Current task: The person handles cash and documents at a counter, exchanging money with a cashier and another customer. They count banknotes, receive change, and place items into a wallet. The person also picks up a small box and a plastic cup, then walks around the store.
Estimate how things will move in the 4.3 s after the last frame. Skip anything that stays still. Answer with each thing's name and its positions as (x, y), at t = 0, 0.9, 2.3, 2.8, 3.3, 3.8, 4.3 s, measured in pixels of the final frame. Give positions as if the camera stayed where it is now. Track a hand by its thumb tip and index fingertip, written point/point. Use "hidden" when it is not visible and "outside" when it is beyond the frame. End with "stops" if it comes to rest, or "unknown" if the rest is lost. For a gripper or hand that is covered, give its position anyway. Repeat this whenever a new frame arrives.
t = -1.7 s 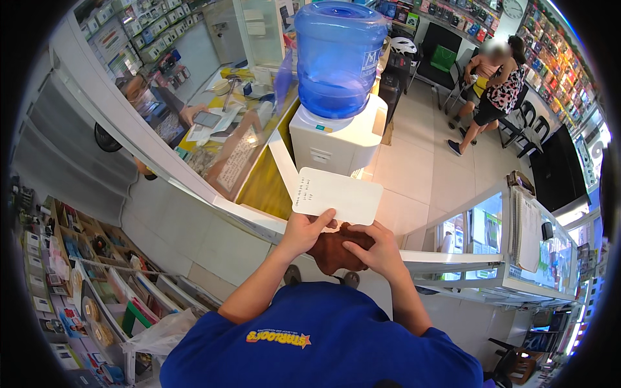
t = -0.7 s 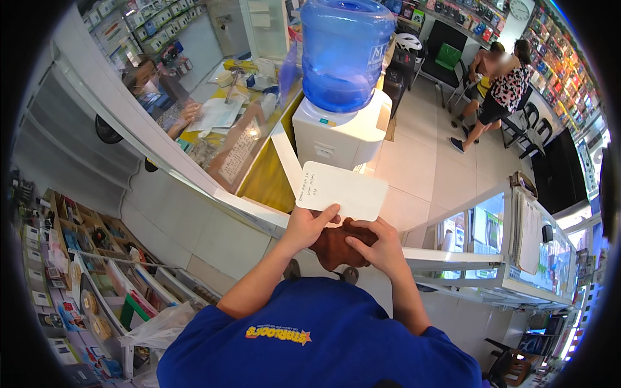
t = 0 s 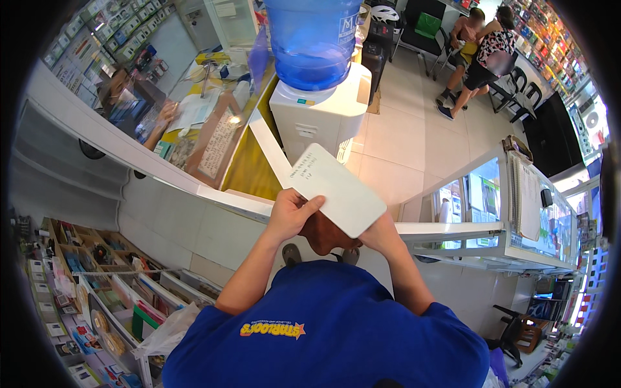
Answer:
white card with handwriting: (336, 190) (373, 195) (524, 239) (527, 246) (529, 251) stops
brown cloth: (328, 232) (339, 230) (337, 223) (335, 222) (342, 225) (334, 226) (337, 225)
left hand: (321, 198)/(326, 193) (337, 236)/(342, 220) (364, 201)/(347, 207) (360, 201)/(344, 207) (380, 213)/(367, 216) (386, 219)/(371, 220) (384, 223)/(376, 218)
right hand: (343, 218)/(346, 199) (389, 201)/(382, 199) (529, 246)/(536, 243) (531, 251)/(536, 252) (493, 241)/(496, 240) (420, 207)/(422, 203) (420, 208)/(422, 206)

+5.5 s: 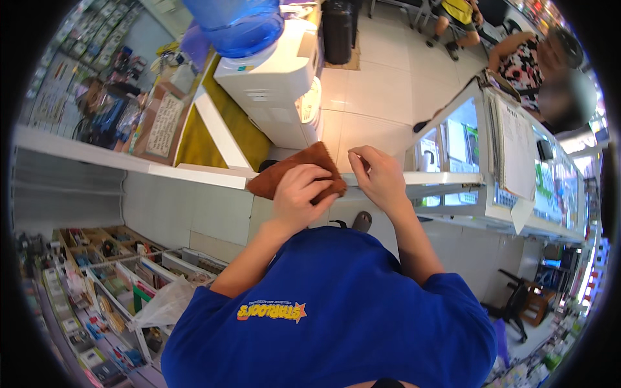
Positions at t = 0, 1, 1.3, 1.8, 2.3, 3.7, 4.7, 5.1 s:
brown cloth: (297, 176) (454, 201) (448, 230) (468, 297) (496, 291) hidden hidden hidden
left hand: (334, 195)/(331, 183) (410, 159)/(420, 164) (436, 221)/(442, 204) (463, 290)/(466, 282) (494, 289)/(493, 282) (451, 263)/(442, 260) (444, 242)/(436, 240) (484, 232)/(478, 228)
right hand: (353, 156)/(356, 155) (461, 203)/(457, 188) (460, 253)/(465, 234) (477, 309)/(486, 299) (500, 297)/(501, 291) (515, 222)/(517, 224) (496, 251)/(493, 250) (528, 247)/(527, 247)

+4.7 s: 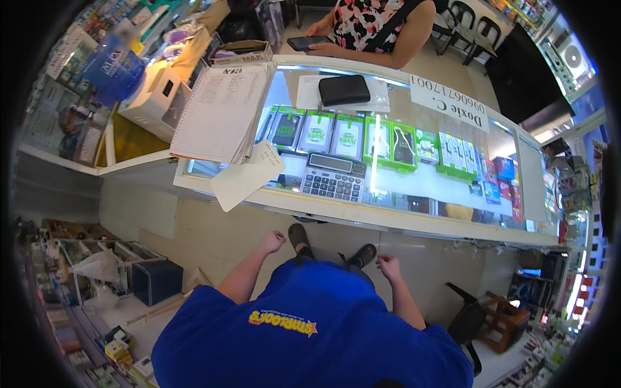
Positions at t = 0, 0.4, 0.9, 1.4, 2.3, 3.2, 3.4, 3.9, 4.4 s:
left hand: (286, 239)/(283, 237) (301, 225)/(301, 221) (337, 235)/(340, 234) (369, 196)/(370, 174) stops
right hand: (380, 258)/(378, 257) (329, 248)/(332, 248) (347, 187)/(348, 179) (341, 197)/(339, 171) (342, 196)/(339, 171) (337, 195)/(338, 174) stops

